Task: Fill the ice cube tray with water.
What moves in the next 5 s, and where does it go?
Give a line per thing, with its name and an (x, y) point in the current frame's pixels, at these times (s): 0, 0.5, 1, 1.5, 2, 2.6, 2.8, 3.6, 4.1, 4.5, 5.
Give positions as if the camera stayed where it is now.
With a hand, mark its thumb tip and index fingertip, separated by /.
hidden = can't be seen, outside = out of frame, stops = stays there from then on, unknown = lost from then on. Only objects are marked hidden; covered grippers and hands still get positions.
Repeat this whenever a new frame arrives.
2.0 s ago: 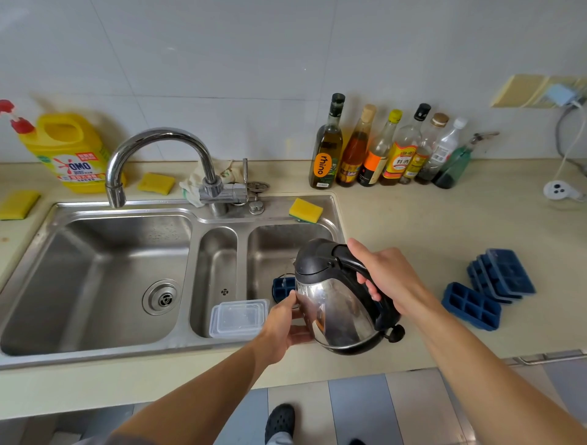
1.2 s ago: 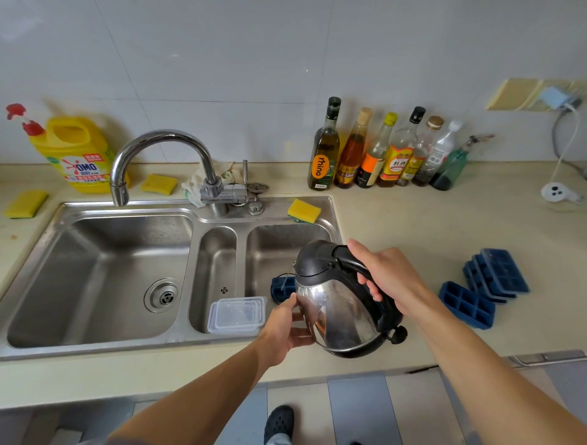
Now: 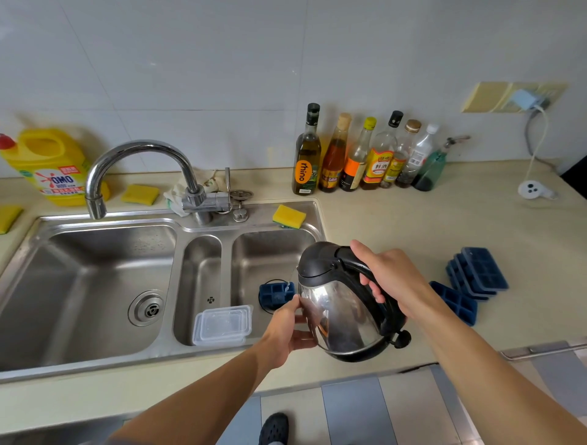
steel kettle with black handle: (346, 303) (346, 298) (339, 298) (327, 299) (333, 304) (346, 305) (340, 295) (370, 217) (374, 206) stops
left hand: (297, 298)/(316, 315) (298, 293)/(314, 308) (290, 294)/(308, 309) (278, 300)/(299, 315) (284, 306)/(304, 320) (295, 300)/(316, 316) (291, 287)/(310, 305) (354, 212)/(356, 205) (353, 204)/(346, 203) (252, 256)/(254, 259) (205, 316)/(203, 315)
right hand: (352, 241)/(362, 283) (352, 236)/(361, 276) (343, 235)/(353, 274) (327, 237)/(339, 277) (334, 242)/(346, 283) (353, 242)/(362, 284) (362, 239)/(366, 284) (414, 199)/(407, 225) (414, 182)/(414, 183) (290, 244)/(292, 249) (248, 317)/(255, 321)

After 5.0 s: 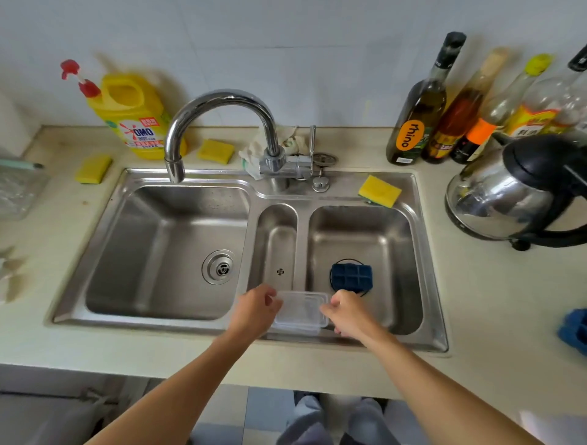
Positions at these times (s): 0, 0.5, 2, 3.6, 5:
blue ice cube tray: (351, 277) (351, 277) (349, 279) (365, 270) (411, 221)
clear plastic tray lid: (300, 309) (345, 277) (349, 277) (367, 269) (415, 218)
left hand: (278, 298)/(276, 295) (319, 267)/(319, 261) (332, 271)/(332, 273) (352, 230)/(350, 251) (430, 175)/(412, 196)
right hand: (324, 306)/(333, 313) (370, 279)/(369, 278) (371, 279)/(368, 286) (383, 238)/(386, 215) (438, 171)/(415, 194)

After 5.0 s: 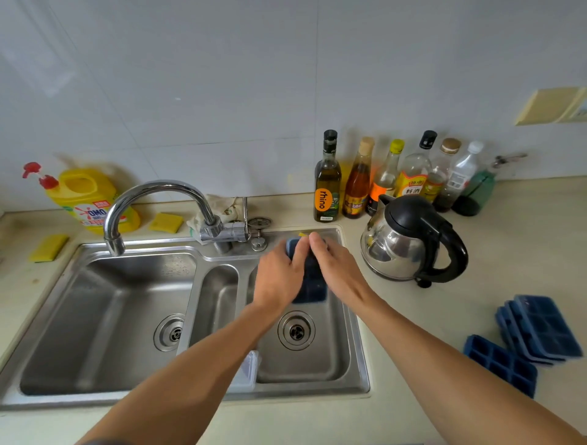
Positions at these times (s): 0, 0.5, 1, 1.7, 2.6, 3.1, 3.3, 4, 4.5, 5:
blue ice cube tray: (308, 273) (306, 250) (307, 239) (290, 244) (385, 249) (554, 298) (561, 304) (545, 322) (550, 323) (550, 323)
blue ice cube tray: (503, 364) (503, 364) (503, 364) (503, 364) (503, 364) (503, 364) (503, 364) (503, 364) (496, 367) (483, 363)
clear plastic tray lid: (308, 271) (306, 248) (307, 237) (290, 242) (385, 248) (555, 297) (562, 303) (546, 320) (552, 321) (552, 321)
left hand: (305, 237)/(303, 253) (307, 217)/(296, 226) (305, 205)/(298, 213) (285, 211)/(284, 218) (366, 215)/(372, 233) (537, 268)/(534, 282) (556, 274)/(546, 285) (535, 309)/(522, 296) (467, 351)/(466, 349) (453, 355)/(457, 345)
right hand: (310, 234)/(301, 252) (313, 268)/(300, 250) (313, 256)/(303, 239) (290, 259)/(283, 244) (408, 269)/(402, 268) outside outside outside/(584, 356) (531, 384)/(530, 382) (527, 390)/(521, 378)

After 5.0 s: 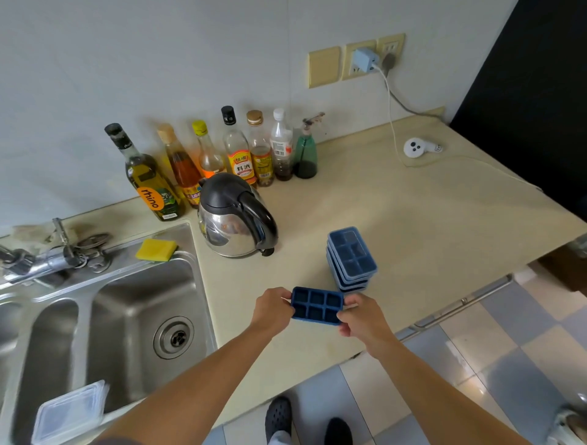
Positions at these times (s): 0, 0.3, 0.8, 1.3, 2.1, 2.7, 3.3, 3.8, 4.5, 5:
steel kettle with black handle: (234, 216) (234, 216) (234, 216) (234, 216) (234, 216) (234, 216) (233, 217) (230, 221) (202, 292) (186, 329)
blue ice cube tray: (317, 306) (320, 304) (255, 300) (165, 327) (182, 335) stops
left hand: (286, 310)/(292, 299) (292, 304)/(296, 302) (221, 304)/(225, 301) (127, 335)/(132, 333) (146, 342)/(147, 343) (140, 294)/(147, 298) (182, 271)/(191, 274) (174, 286)/(182, 288) (158, 316)/(166, 317) (131, 343)/(153, 353)
right hand: (344, 316)/(342, 308) (336, 311)/(336, 303) (267, 297)/(268, 294) (158, 325)/(157, 325) (172, 343)/(162, 331) (177, 237)/(193, 228) (256, 190)/(260, 211) (245, 201)/(243, 235) (210, 282)/(211, 325) (148, 307)/(171, 350)

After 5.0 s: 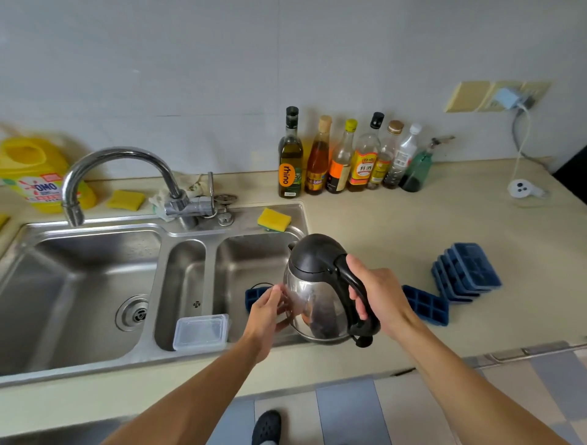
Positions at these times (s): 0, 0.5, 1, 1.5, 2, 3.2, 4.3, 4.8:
steel kettle with black handle: (323, 289) (303, 300) (296, 302) (294, 300) (296, 302) (302, 305) (316, 306) (322, 305)
left hand: (280, 287)/(295, 301) (263, 310)/(274, 322) (253, 309)/(269, 328) (250, 308)/(266, 323) (251, 311)/(267, 320) (256, 314)/(272, 323) (270, 312)/(286, 319) (276, 310)/(289, 315)
right hand: (349, 256)/(350, 297) (301, 258)/(317, 293) (286, 254)/(302, 287) (281, 249)/(297, 280) (281, 249)/(296, 281) (286, 250)/(303, 283) (304, 247)/(321, 281) (312, 246)/(327, 280)

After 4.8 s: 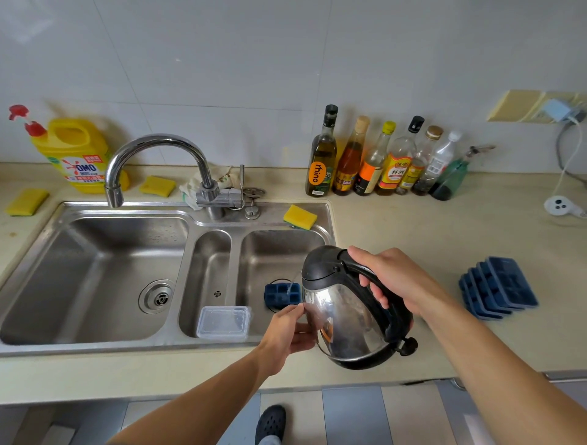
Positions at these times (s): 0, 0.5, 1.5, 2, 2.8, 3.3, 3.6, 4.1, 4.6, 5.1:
steel kettle with black handle: (350, 307) (355, 307) (345, 298) (334, 296) (367, 250) (395, 210) stops
clear plastic tray lid: (223, 322) (223, 322) (223, 322) (223, 322) (223, 322) (223, 322) (223, 322) (223, 322) (226, 319) (269, 290)
left hand: (301, 308)/(314, 314) (305, 305)/(316, 311) (296, 297)/(309, 305) (286, 298)/(298, 304) (332, 250)/(338, 242) (373, 212)/(371, 204) (362, 213)/(359, 209) (226, 280)/(230, 285) (204, 323)/(204, 320) (244, 294)/(249, 289)
right hand: (349, 247)/(362, 283) (355, 245)/(367, 281) (342, 238)/(354, 272) (327, 235)/(341, 269) (406, 216)/(395, 255) (428, 198)/(424, 222) (433, 195)/(433, 202) (287, 261)/(291, 268) (243, 321)/(247, 324) (286, 289)/(287, 287)

